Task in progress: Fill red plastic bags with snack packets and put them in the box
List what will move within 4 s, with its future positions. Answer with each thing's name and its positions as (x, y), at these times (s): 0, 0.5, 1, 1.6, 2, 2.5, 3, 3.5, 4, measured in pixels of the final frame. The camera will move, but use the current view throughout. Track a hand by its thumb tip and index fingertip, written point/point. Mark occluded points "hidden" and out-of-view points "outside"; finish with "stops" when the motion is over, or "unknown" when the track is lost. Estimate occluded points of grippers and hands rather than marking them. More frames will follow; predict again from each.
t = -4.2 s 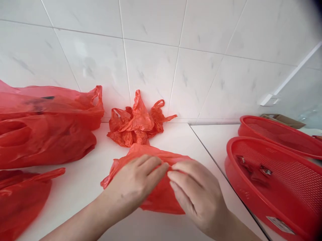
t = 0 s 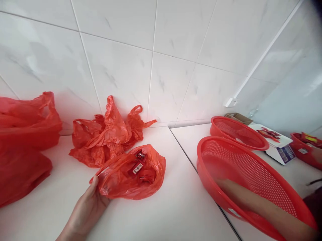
red plastic bag: (133, 174) (135, 175) (134, 177) (131, 178) (118, 176) (107, 207) (116, 201) (124, 197) (128, 195)
red snack packet: hidden hidden (161, 183) (136, 172) hidden hidden hidden hidden hidden
left hand: (101, 177)/(108, 167) (100, 177)/(109, 171) (98, 177)/(112, 168) (100, 175)/(110, 169) (51, 157)/(57, 154) (103, 173)/(102, 169) (108, 174)/(112, 178) (117, 177)/(118, 182) (104, 195)/(107, 202)

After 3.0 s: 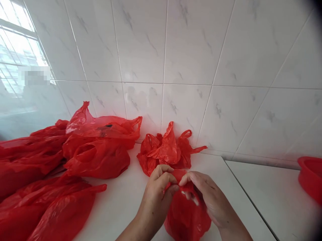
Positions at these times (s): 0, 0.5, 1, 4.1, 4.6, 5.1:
red plastic bag: (186, 214) (189, 216) (190, 216) (45, 202) stops
red plastic bag: hidden hidden hidden (159, 198) (170, 192) (179, 187)
bunch of crumpled red plastic bags: (166, 151) (166, 151) (166, 151) (132, 184) (136, 171) (139, 161)
left hand: (172, 185)/(176, 190) (178, 192)/(179, 197) (168, 202)/(171, 211) outside unknown
right hand: (189, 173)/(181, 187) (190, 186)/(191, 186) (192, 176)/(189, 169) (188, 172)/(184, 177) (211, 203)/(214, 191) (207, 192)/(206, 194)

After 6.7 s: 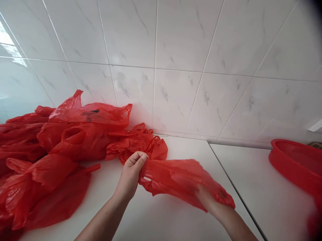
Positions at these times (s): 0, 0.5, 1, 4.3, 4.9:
red plastic bag: (181, 181) (184, 181) (181, 193) (173, 181) (174, 187)
handful of red and pink snack packets: hidden hidden hidden (231, 164) (167, 185)
left hand: (147, 155)/(145, 163) (162, 179)/(171, 175) (155, 191)/(166, 185) (149, 181)/(144, 166) (150, 180)/(144, 167)

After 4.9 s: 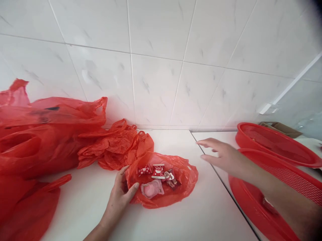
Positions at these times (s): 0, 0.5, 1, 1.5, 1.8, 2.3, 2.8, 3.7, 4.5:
red plastic bag: (162, 181) (159, 180) (158, 179) (162, 181) (160, 179) (163, 172) (161, 180) (163, 184) (160, 172)
red snack packet: (269, 206) (241, 192) (218, 180) (200, 171) (162, 176) hidden hidden hidden hidden
left hand: (136, 180)/(129, 167) (137, 180)/(130, 167) (137, 180)/(130, 167) (137, 181)/(131, 167) (136, 182)/(131, 167) (116, 156)/(104, 145) (142, 156)/(147, 148) (149, 161)/(151, 163) (150, 155)/(149, 159)

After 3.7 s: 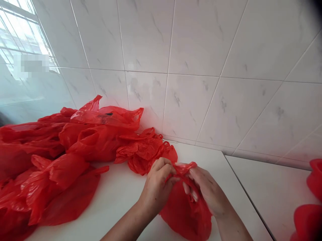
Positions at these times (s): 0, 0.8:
red plastic bag: (185, 208) (182, 191)
left hand: (173, 176)/(175, 179) (174, 169)/(173, 173)
right hand: (190, 167)/(177, 176) (192, 167)/(184, 160)

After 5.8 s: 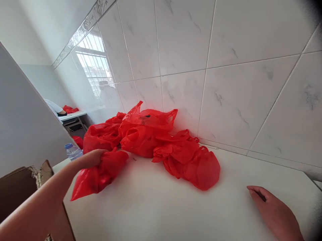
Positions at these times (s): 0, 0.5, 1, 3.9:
red plastic bag: (204, 169) (204, 169) (206, 169) (239, 208)
right hand: (250, 190)/(249, 190) (214, 188)/(213, 176) (203, 187)/(203, 174) (256, 240)/(247, 210)

